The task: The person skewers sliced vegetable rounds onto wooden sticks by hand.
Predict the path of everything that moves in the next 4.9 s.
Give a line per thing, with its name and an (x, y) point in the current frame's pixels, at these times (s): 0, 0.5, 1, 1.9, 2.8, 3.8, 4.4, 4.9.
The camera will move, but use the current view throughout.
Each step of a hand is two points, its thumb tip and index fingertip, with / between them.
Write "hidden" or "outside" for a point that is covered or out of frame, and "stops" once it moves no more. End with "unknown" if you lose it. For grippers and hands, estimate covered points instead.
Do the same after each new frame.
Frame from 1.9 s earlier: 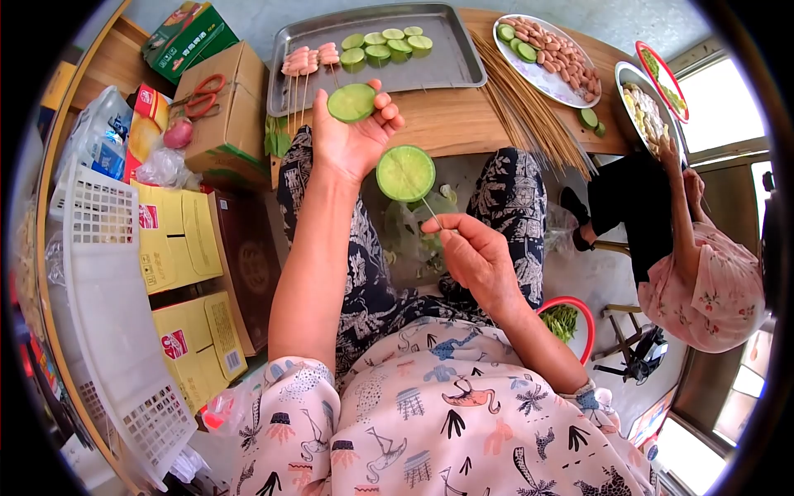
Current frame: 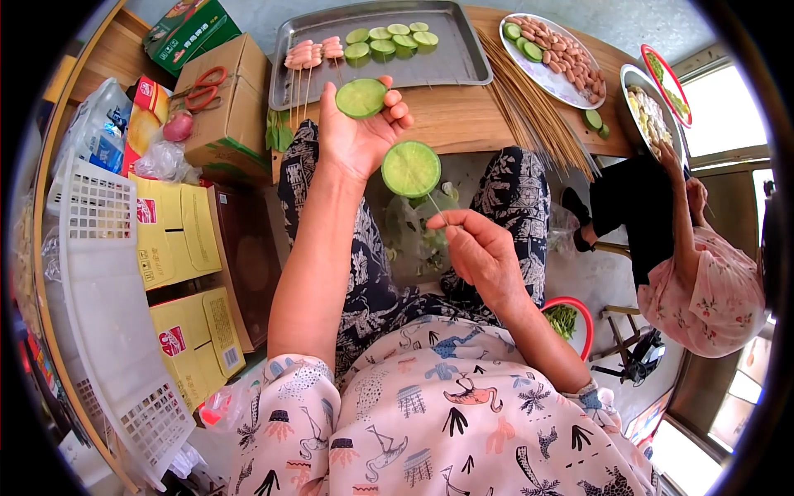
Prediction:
green vegetable slice: hidden (364, 98) (379, 100) (364, 16) (367, 100) (382, 105) (381, 104) (394, 111)
green vegetable slice: hidden (409, 167) (405, 146) (434, 118) (393, 139) (402, 141) (414, 162) (414, 155)
thin wooden skewer: hidden (433, 202) (426, 179) (455, 160) (415, 172) (419, 175) (429, 192) (429, 184)

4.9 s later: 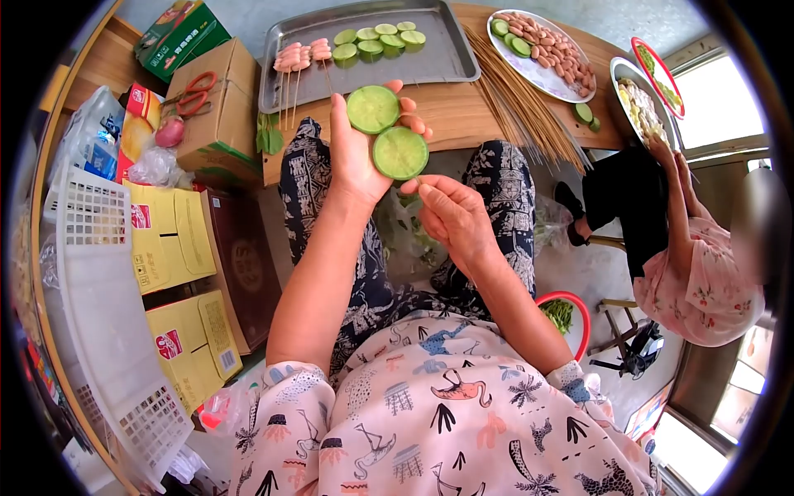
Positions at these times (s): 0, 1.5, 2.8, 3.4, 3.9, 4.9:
green vegetable slice: (373, 109) (379, 118) (385, 88) (432, 23) (422, 25) (422, 25)
green vegetable slice: (399, 153) (403, 164) (414, 125) (447, 36) (429, 38) (429, 38)
thin wooden skewer: (416, 181) (419, 193) (439, 161) (458, 46) (436, 61) (439, 71)
left hand: (342, 96)/(401, 85) (341, 101)/(401, 94) (328, 80)/(359, 79) (367, 52)/(392, 54) (380, 50)/(408, 55) (419, 63)/(440, 74)
right hand: (424, 186)/(406, 193) (422, 203)/(408, 202) (458, 185)/(449, 184) (462, 52)/(463, 55) (445, 58)/(446, 56) (503, 31)/(500, 28)

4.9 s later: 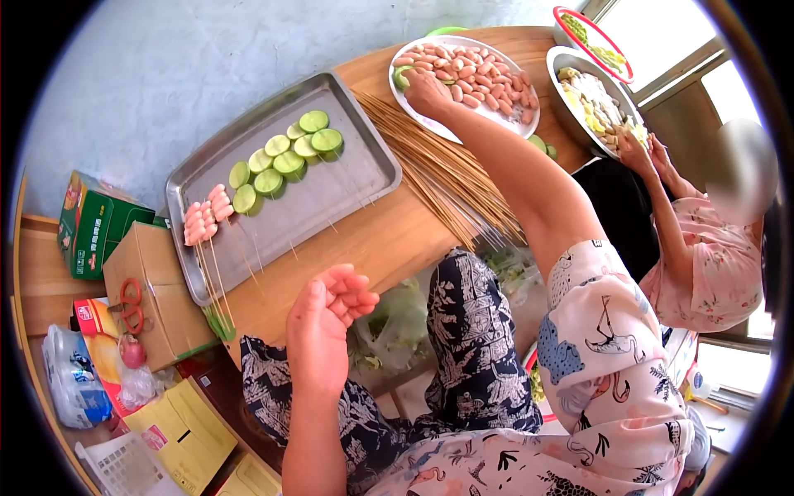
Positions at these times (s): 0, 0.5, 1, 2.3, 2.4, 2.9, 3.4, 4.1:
green vegetable slice: hidden hidden hidden (455, 120) (439, 166) (414, 212) (348, 296) (340, 295)
left hand: (313, 282)/(347, 269) (324, 287)/(359, 276) (330, 285)/(363, 274) (343, 284)/(367, 272) (342, 283)/(366, 271) (338, 280)/(357, 264) (319, 281)/(363, 261) (308, 282)/(353, 262)
right hand: (410, 86)/(406, 82) (404, 80)/(400, 74) (424, 112)/(417, 107) (462, 121)/(464, 121) (446, 157)/(447, 157) (427, 205)/(423, 199) (470, 208)/(470, 205) (478, 232)/(481, 231)

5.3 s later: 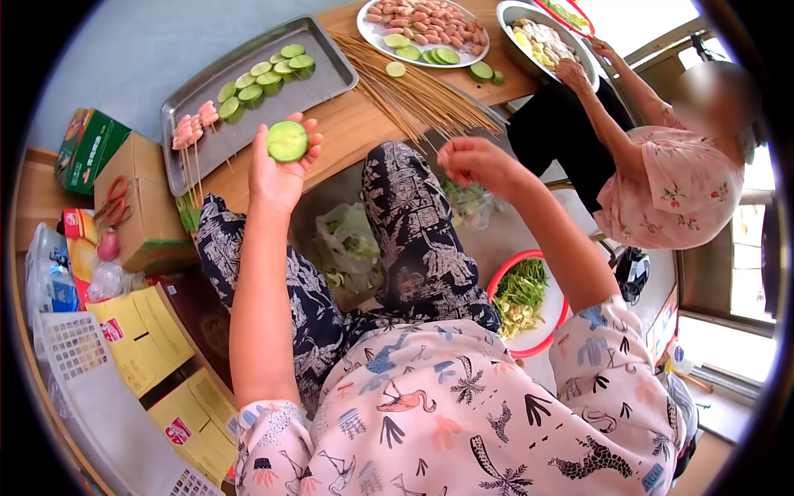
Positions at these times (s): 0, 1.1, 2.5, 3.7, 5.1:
green vegetable slice: (287, 141) (235, 180) (222, 190) (230, 193) (217, 198)
thin wooden skewer: (433, 148) (334, 176) (294, 237) (281, 238) (275, 243)
left hand: (264, 126)/(300, 116) (202, 171)/(238, 145) (197, 179)/(233, 157) (198, 189)/(242, 155) (193, 189)/(228, 169)
right hand: (445, 167)/(442, 168) (348, 198)/(332, 203) (314, 251)/(298, 257) (292, 251)/(280, 260) (283, 251)/(269, 261)

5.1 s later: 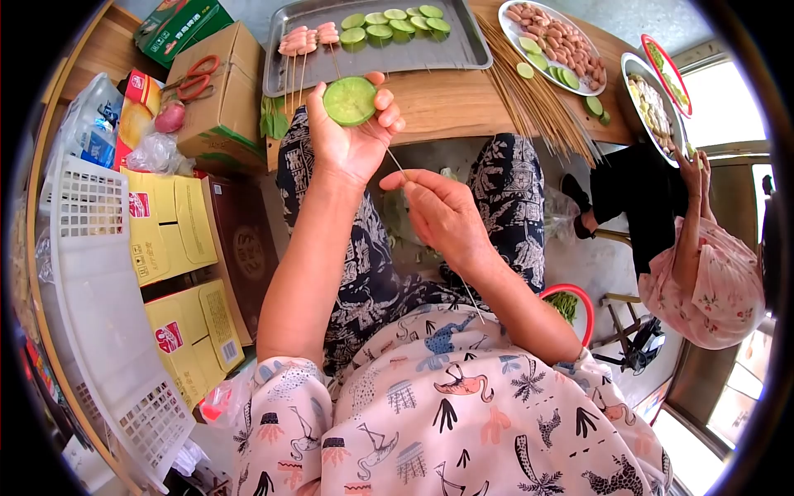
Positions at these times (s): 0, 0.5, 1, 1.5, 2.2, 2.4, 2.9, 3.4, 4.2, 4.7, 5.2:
green vegetable slice: (350, 102) (357, 104) (358, 102) (360, 103) (389, 107) (415, 96) (426, 94) (376, 107) (381, 108) (392, 112) (393, 113)
thin wooden skewer: (402, 172) (394, 159) (391, 151) (399, 155) (414, 142) (445, 153) (444, 159) (409, 151) (410, 154) (414, 141) (413, 161)
left hand: (325, 82)/(379, 80) (336, 84)/(387, 83) (340, 85)/(388, 83) (337, 85)/(389, 81) (354, 82)/(424, 81) (356, 79)/(435, 72) (361, 77)/(422, 80) (345, 86)/(394, 79) (358, 87)/(397, 82) (370, 91)/(414, 85) (374, 86)/(412, 89)
right hand: (409, 184)/(385, 187) (398, 167)/(383, 178) (397, 164)/(390, 170) (406, 172)/(395, 182) (414, 136)/(397, 153) (443, 132)/(436, 139) (446, 128)/(422, 141) (419, 165)/(401, 174) (416, 157)/(401, 170) (414, 140)/(402, 158) (515, 119)/(506, 120)

